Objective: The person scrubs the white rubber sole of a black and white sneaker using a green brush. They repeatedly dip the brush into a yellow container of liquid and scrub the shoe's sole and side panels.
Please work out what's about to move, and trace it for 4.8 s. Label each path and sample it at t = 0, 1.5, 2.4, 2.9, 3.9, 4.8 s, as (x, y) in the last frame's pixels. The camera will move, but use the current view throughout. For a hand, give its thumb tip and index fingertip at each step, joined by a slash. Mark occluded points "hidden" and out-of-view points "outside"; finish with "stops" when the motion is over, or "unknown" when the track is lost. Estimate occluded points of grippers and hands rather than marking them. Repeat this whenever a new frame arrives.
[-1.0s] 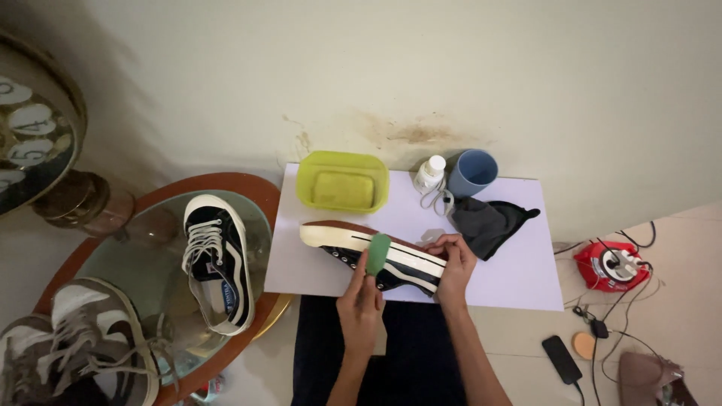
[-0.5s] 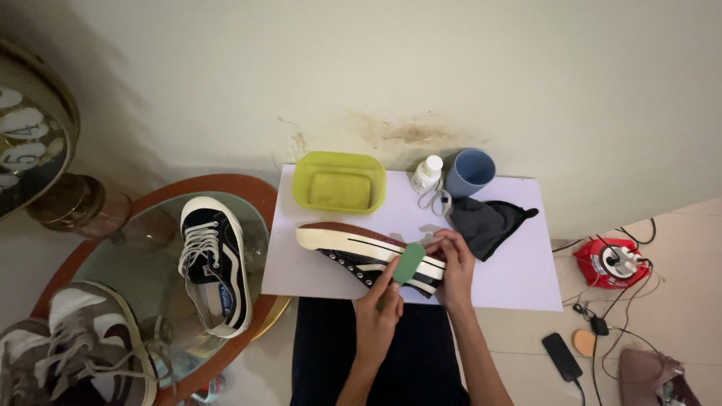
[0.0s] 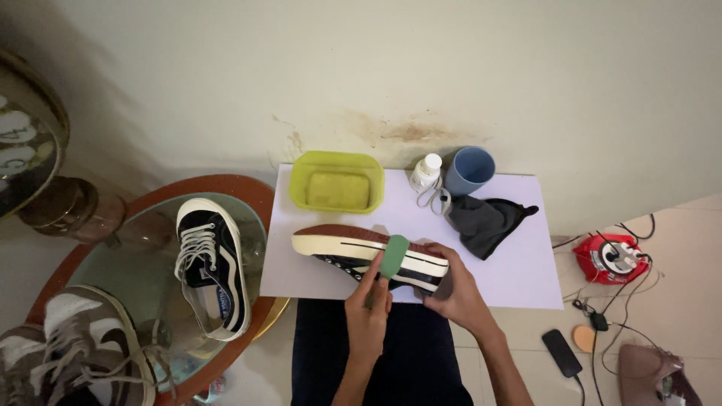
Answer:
black and white sneaker: (372, 257) (404, 271) (401, 265) (402, 278) (403, 256) (402, 267)
green scrubbing brush: (390, 264) (360, 259) (383, 243) (395, 262) (402, 276) (412, 298)
left hand: (385, 281)/(379, 253) (345, 259)/(347, 255) (372, 256)/(370, 237) (381, 266)/(392, 247) (392, 276)/(384, 249) (399, 297)/(379, 279)
right hand: (417, 294)/(427, 246) (400, 294)/(402, 232) (395, 281)/(400, 223) (394, 289)/(396, 226) (403, 300)/(405, 239) (392, 306)/(389, 255)

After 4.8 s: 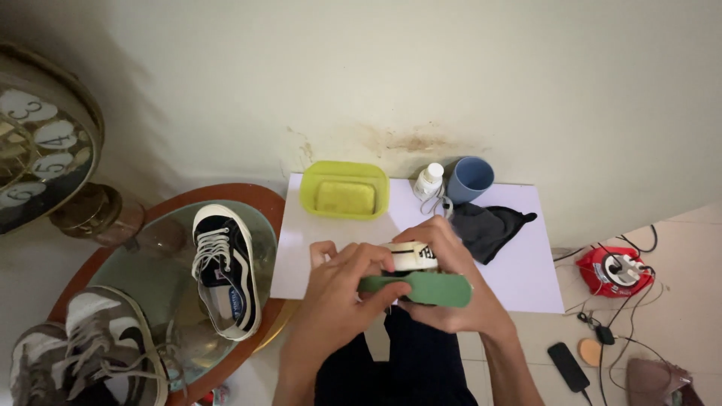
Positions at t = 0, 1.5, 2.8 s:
black and white sneaker: (408, 259) (407, 266) (426, 265)
green scrubbing brush: (417, 289) (370, 274) (336, 272)
left hand: (406, 287)/(387, 272) (360, 277)/(368, 278) (326, 281)/(331, 294)
right hand: (399, 296)/(396, 248) (426, 271)/(433, 216) (477, 267)/(479, 218)

